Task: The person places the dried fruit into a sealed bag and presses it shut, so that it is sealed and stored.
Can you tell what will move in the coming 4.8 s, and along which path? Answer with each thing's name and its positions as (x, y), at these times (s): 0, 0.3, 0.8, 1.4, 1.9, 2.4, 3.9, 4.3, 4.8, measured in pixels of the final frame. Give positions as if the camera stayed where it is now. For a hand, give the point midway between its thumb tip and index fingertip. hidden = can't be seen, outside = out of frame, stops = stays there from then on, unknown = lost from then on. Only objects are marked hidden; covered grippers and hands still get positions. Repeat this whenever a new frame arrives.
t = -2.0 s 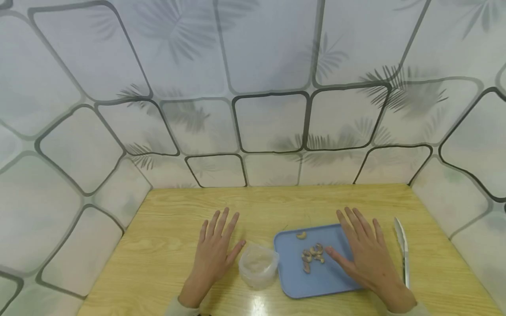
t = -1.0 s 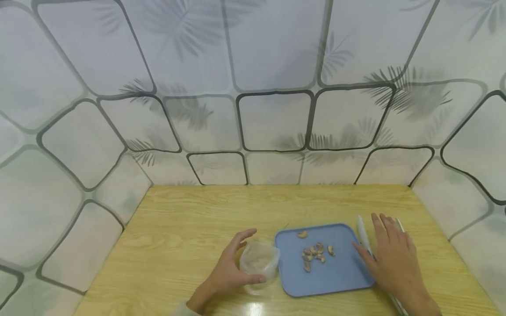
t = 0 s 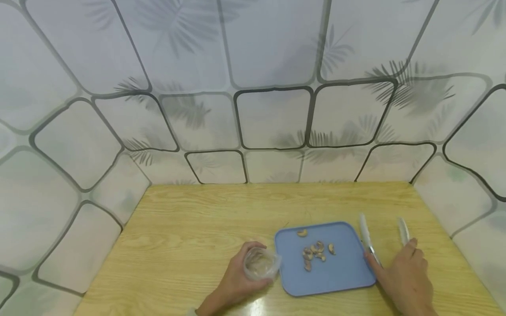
white-tipped metal tongs: (387, 252) (388, 251) (382, 239) (357, 236) (335, 236) (327, 239) (321, 242) (313, 252) (310, 256)
cashew nut: (303, 233) (303, 233) (303, 233) (303, 233) (303, 233) (303, 233) (297, 230) (285, 246) (287, 244)
right hand: (391, 246) (387, 254) (389, 239) (361, 235) (341, 240) (334, 246) (325, 250) (318, 256) (315, 260)

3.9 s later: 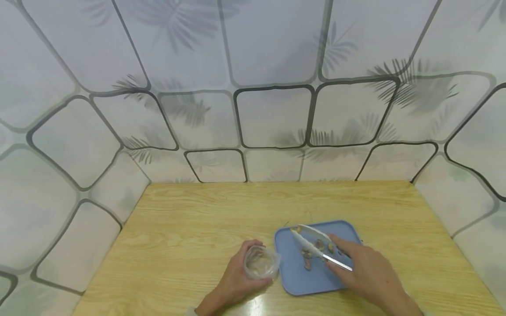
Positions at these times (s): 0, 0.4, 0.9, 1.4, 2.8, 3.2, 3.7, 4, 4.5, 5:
white-tipped metal tongs: (323, 248) (316, 255) (313, 257) (312, 255) (289, 265) (290, 263) (317, 246) (320, 246) (323, 237) (327, 231)
blue plastic tray: (323, 257) (323, 257) (323, 257) (323, 257) (323, 257) (323, 257) (323, 257) (323, 257) (322, 250) (323, 244)
cashew nut: (297, 230) (285, 246) (287, 244) (289, 245) (265, 256) (265, 258) stops
cashew nut: (308, 264) (308, 264) (308, 264) (308, 264) (308, 264) (308, 264) (308, 264) (307, 264) (307, 254) (310, 250)
right hand: (325, 250) (318, 256) (315, 260) (314, 258) (294, 267) (298, 265) (318, 251) (321, 248) (324, 238) (327, 232)

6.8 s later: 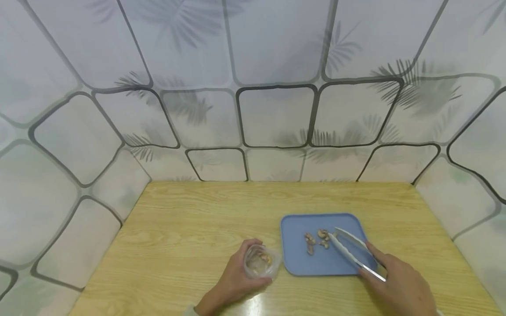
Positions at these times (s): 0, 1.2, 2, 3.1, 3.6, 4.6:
white-tipped metal tongs: (357, 253) (348, 254) (307, 263) (306, 261) (326, 261) (336, 266)
cashew nut: (335, 235) (323, 234) (276, 244) (264, 261) hidden hidden
right hand: (361, 256) (349, 258) (309, 264) (308, 267) (327, 265) (336, 269)

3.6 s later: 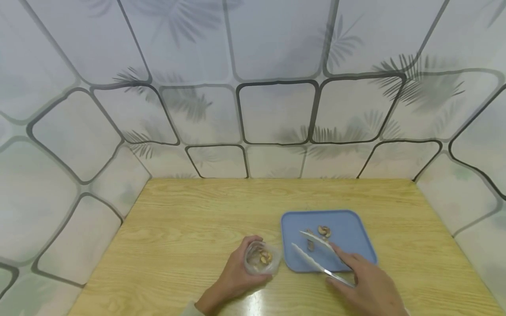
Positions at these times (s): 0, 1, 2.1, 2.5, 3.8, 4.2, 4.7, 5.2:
white-tipped metal tongs: (327, 258) (336, 263) (329, 260) (317, 260) (295, 259) (311, 255) (331, 254) (349, 257)
cashew nut: (311, 247) (311, 247) (303, 244) (289, 244) hidden hidden hidden hidden
right hand: (327, 262) (337, 266) (330, 264) (319, 265) (297, 262) (312, 258) (332, 258) (351, 260)

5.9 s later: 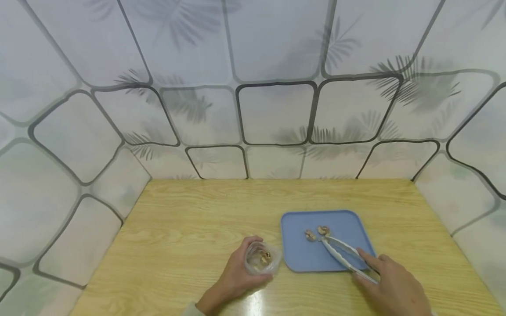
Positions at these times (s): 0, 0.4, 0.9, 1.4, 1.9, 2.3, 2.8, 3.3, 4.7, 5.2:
white-tipped metal tongs: (351, 258) (351, 258) (347, 254) (334, 255) (313, 259) (299, 268) (296, 271) (310, 262) (347, 246) (351, 248)
cashew nut: (325, 240) (325, 239) (319, 234) (302, 234) (281, 240) (265, 253) hidden hidden hidden hidden
right hand: (354, 263) (354, 261) (349, 259) (335, 260) (317, 263) (303, 273) (300, 277) (311, 267) (346, 250) (352, 250)

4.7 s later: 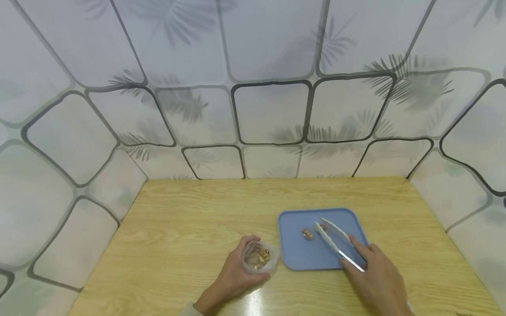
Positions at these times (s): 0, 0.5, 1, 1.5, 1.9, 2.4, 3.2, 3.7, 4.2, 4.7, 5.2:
white-tipped metal tongs: (343, 244) (347, 246) (346, 245) (343, 242) (328, 244) (312, 251) (283, 266) (295, 261) (318, 251) (332, 246) (342, 245)
cashew nut: (324, 227) (326, 227) (325, 226) (318, 220) (302, 224) (285, 232) (256, 251) hidden hidden hidden hidden
right hand: (343, 247) (348, 247) (347, 247) (343, 246) (330, 250) (317, 256) (289, 269) (298, 265) (320, 255) (333, 249) (343, 247)

